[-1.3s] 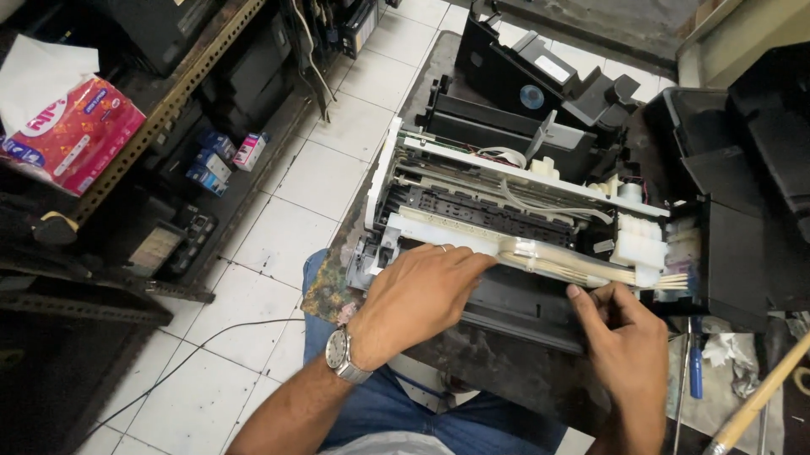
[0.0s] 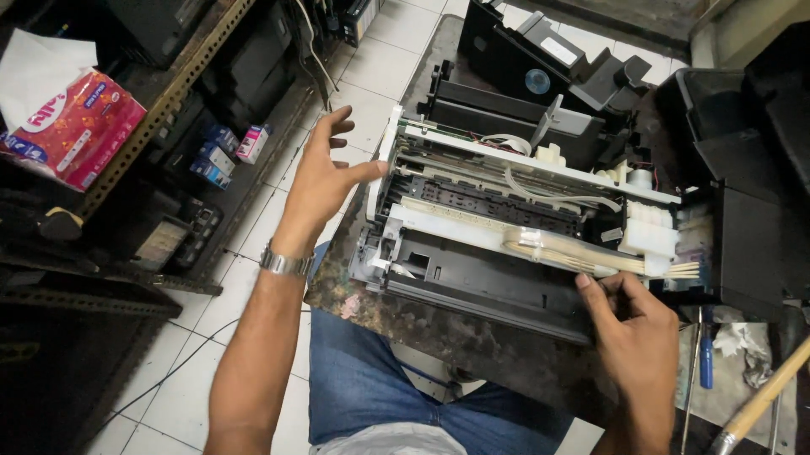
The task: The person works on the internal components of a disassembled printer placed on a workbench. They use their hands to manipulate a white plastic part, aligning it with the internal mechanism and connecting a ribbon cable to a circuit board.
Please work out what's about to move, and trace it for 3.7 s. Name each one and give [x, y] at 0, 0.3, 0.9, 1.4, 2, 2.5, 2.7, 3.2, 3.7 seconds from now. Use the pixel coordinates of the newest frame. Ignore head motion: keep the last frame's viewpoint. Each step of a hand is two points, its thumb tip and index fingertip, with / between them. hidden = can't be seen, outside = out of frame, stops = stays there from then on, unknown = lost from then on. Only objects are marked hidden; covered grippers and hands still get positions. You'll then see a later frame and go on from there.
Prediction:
left hand: [387, 166]/[350, 108] [388, 155]/[362, 98] [391, 131]/[377, 94] [397, 121]/[394, 100] [391, 125]/[380, 97] [355, 222]/[354, 209] [362, 222]/[361, 209] [364, 225]/[358, 221] [344, 262]/[351, 257]
right hand: [583, 280]/[595, 307] [584, 279]/[598, 306] [584, 280]/[593, 306] [582, 282]/[593, 309] [586, 286]/[596, 308] [593, 284]/[601, 304] [610, 283]/[608, 305] stops

